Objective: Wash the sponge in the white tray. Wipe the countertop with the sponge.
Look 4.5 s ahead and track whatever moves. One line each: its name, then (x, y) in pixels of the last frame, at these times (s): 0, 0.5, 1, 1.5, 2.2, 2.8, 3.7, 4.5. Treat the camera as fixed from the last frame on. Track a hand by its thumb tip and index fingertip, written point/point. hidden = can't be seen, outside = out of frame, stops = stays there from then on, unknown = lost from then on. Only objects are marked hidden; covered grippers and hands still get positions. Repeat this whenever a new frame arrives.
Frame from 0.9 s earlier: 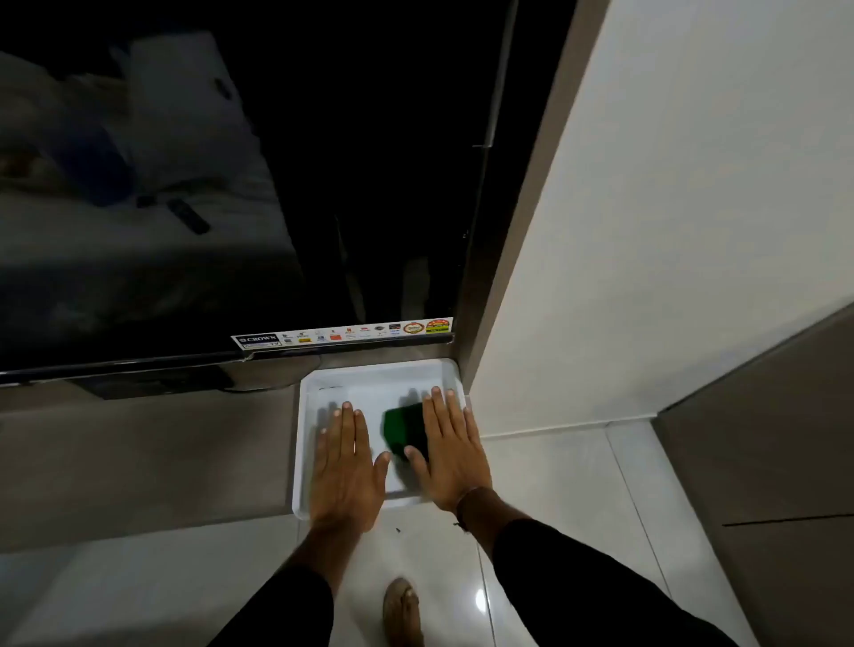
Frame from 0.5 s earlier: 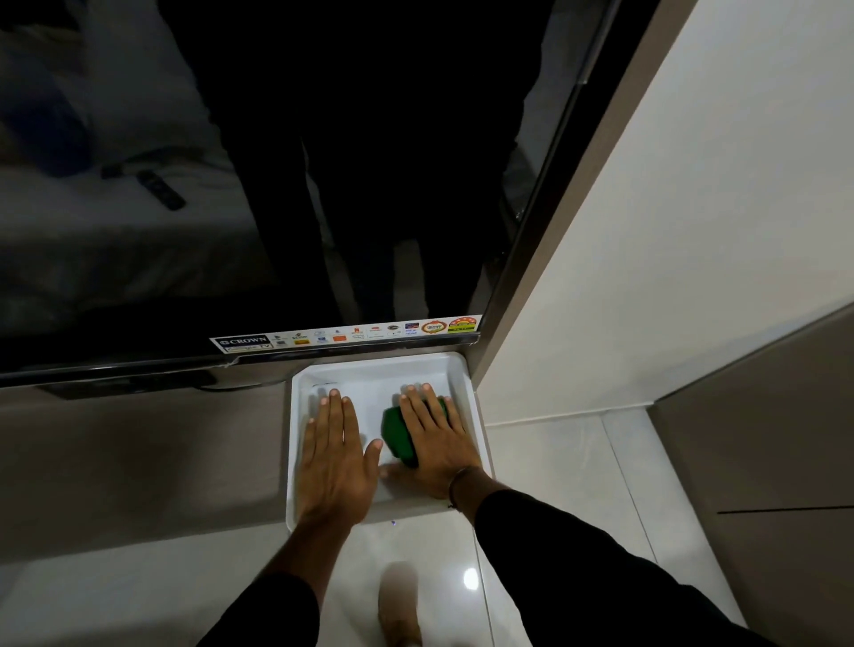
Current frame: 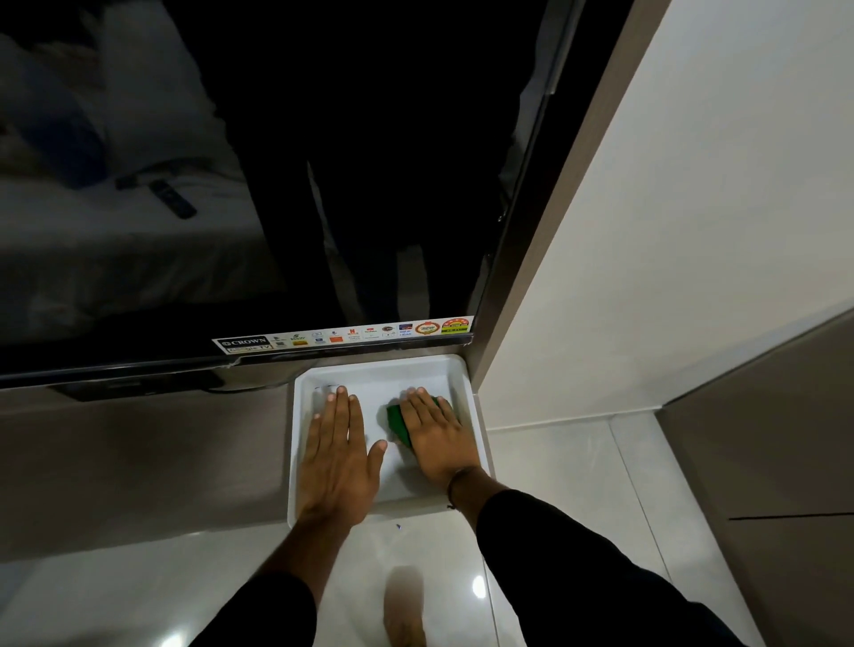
green sponge: (416, 423) (576, 426) outside outside outside outside outside outside
left hand: (382, 434)/(347, 394) (526, 446)/(474, 392) outside outside outside outside outside outside
right hand: (404, 432)/(403, 391) (554, 437)/(566, 387) outside outside outside outside outside outside

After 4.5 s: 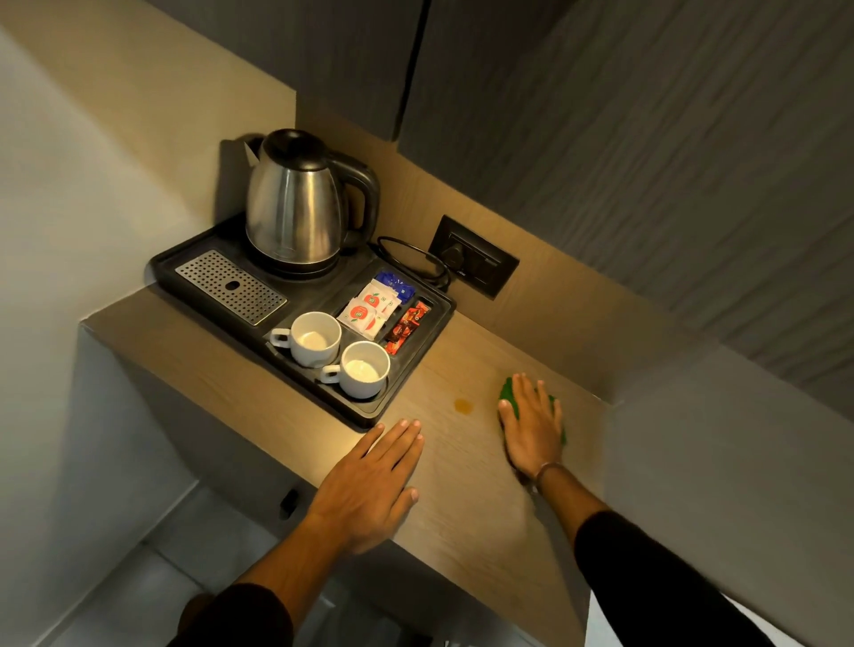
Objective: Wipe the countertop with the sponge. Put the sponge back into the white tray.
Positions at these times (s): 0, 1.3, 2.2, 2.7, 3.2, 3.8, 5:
green sponge: (530, 410) (476, 434) (505, 501) (525, 454) (529, 443) (503, 485) hidden
left hand: (419, 485)/(420, 434) (418, 486)/(420, 436) (416, 487)/(418, 434) (416, 486)/(419, 434) (416, 486)/(420, 435) (301, 575)/(298, 499) unknown
right hand: (506, 402)/(517, 376) (471, 437)/(467, 400) (485, 514)/(486, 468) (497, 455)/(505, 419) (492, 441)/(510, 407) (476, 495)/(484, 458) unknown

